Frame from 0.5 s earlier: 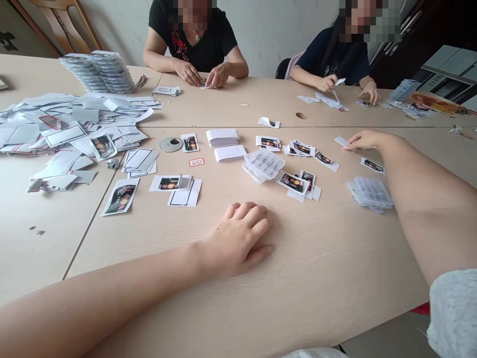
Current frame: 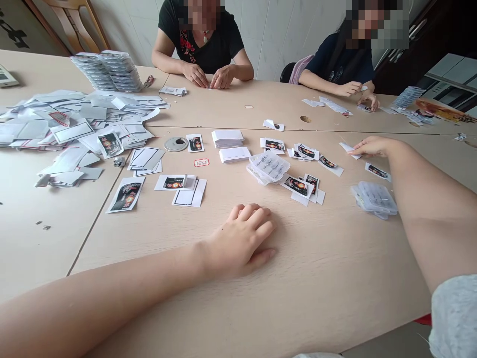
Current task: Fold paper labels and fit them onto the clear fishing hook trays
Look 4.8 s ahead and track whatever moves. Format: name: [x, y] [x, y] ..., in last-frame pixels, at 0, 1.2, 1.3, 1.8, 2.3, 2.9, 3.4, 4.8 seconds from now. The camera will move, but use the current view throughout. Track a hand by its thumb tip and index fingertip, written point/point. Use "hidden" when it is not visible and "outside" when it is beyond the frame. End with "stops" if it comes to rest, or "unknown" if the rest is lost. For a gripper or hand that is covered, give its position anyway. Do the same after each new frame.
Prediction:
plain white backing paper: [350, 150] [199, 181] [199, 181] [198, 184] [208, 174] [218, 174] [231, 152] [235, 154]
black label on white backing: [174, 182] [174, 182] [174, 182] [174, 182] [181, 175] [190, 177] [187, 161] [186, 162]
left hand: [274, 252]/[277, 231] [275, 259]/[273, 236] [275, 259]/[272, 237] [276, 261]/[271, 238] [276, 262]/[269, 241] [192, 176]/[192, 172] [185, 162]/[182, 148] [93, 119]/[66, 120]
right hand: [345, 153]/[352, 151] [219, 178]/[207, 170] [216, 185]/[198, 176] [212, 184]/[204, 181] [219, 173]/[204, 166] [228, 172]/[221, 168] [239, 154]/[235, 148] [187, 206]/[192, 198]

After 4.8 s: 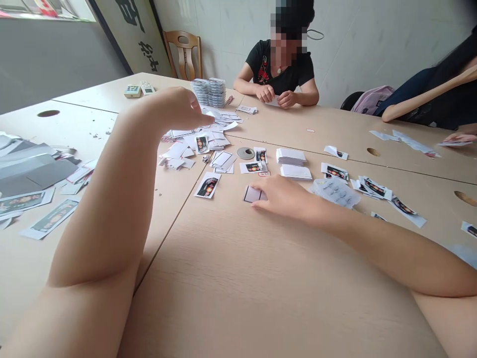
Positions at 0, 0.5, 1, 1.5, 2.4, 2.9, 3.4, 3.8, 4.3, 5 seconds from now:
white backing paper with black outline: [254, 195] [225, 158] stops
clear fishing hook tray: hidden hidden hidden hidden [337, 205] [319, 230] [320, 230] [318, 230] [316, 234] [316, 234]
black printed sticker label: [362, 220] [362, 220] [362, 220] [362, 220] [362, 220] [362, 215] [396, 229] [364, 235] [331, 221] [327, 221]
left hand: [218, 121]/[196, 119] [202, 110]/[181, 110] unknown
right hand: [253, 202]/[257, 196] [222, 155]/[228, 159] [310, 248]/[310, 252] [337, 297]/[351, 309] [346, 291]/[361, 297] [369, 219]/[385, 230] [405, 226]/[414, 237] [373, 237]/[382, 243] [343, 220]/[353, 224] [340, 224]/[352, 227]

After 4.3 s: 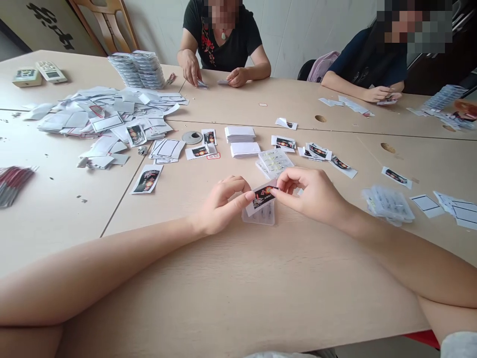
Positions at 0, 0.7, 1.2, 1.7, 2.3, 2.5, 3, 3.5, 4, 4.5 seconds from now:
clear fishing hook tray: [259, 210] [259, 210] [259, 210] [259, 210] [259, 210] [259, 210] [259, 210] [259, 210] [259, 210] [267, 228]
black printed sticker label: [263, 196] [258, 197] [256, 211] [256, 212] [264, 207] [265, 206] [272, 226] [273, 219] [281, 190] [294, 199]
plain white backing paper: hidden hidden [256, 200] [257, 198] [248, 189] [247, 187] [240, 177] [244, 146] stops
left hand: [255, 193]/[251, 205] [257, 200]/[256, 206] [259, 197]/[260, 205] [250, 198]/[246, 203] [239, 182]/[238, 188] [238, 176]/[237, 183] [234, 169]/[234, 178] [236, 142]/[234, 146] [242, 170]/[239, 173] [259, 233]/[252, 221]
right hand: [274, 192]/[282, 195] [270, 197]/[278, 197] [269, 212]/[272, 216] [272, 216]/[274, 219] [276, 213]/[279, 218] [277, 213]/[279, 217] [282, 214]/[283, 221] [285, 209]/[288, 214] [278, 190]/[300, 189] [282, 204]/[309, 197]

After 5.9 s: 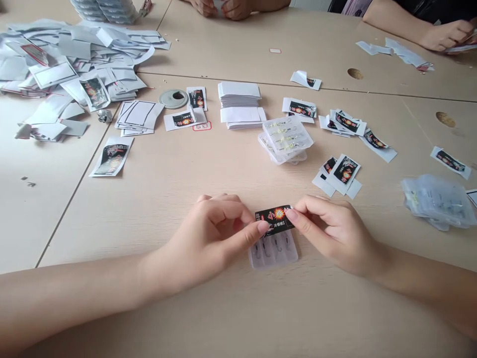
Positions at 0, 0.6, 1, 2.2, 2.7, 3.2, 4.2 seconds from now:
left hand: [264, 227]/[251, 246] [255, 229]/[240, 251] [255, 227]/[238, 247] [255, 221]/[239, 244] [255, 222]/[239, 243] [254, 222]/[240, 242] [253, 223]/[234, 233]
right hand: [290, 218]/[303, 232] [288, 223]/[309, 239] [286, 223]/[307, 240] [285, 220]/[304, 238] [284, 219]/[305, 236] [284, 219]/[303, 237] [287, 220]/[283, 216]

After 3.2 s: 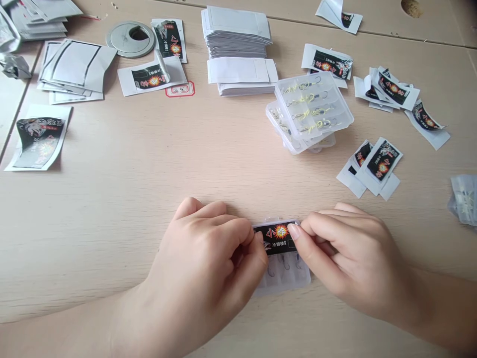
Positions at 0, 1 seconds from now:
left hand: [258, 238]/[238, 267] [256, 239]/[230, 253]
right hand: [297, 231]/[324, 258] [302, 232]/[298, 228]

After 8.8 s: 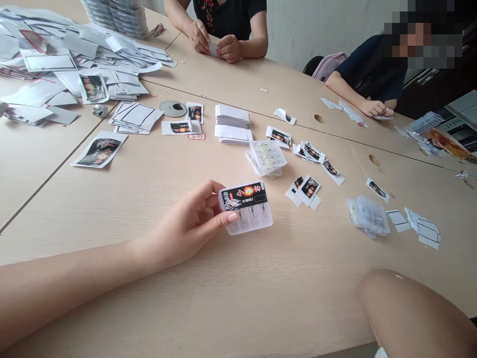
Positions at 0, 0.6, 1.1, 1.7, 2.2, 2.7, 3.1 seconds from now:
clear fishing hook tray: [246, 208] [245, 207] [251, 216] [237, 267] [236, 268] [236, 264] [237, 261]
black printed sticker label: [244, 196] [243, 196] [249, 202] [233, 252] [232, 252] [232, 248] [232, 245]
left hand: [237, 214]/[229, 207] [237, 214]/[229, 208] [240, 222]/[237, 211] [240, 236]/[242, 234] [237, 231]/[240, 234] [234, 228]/[234, 235] [228, 226]/[235, 230]

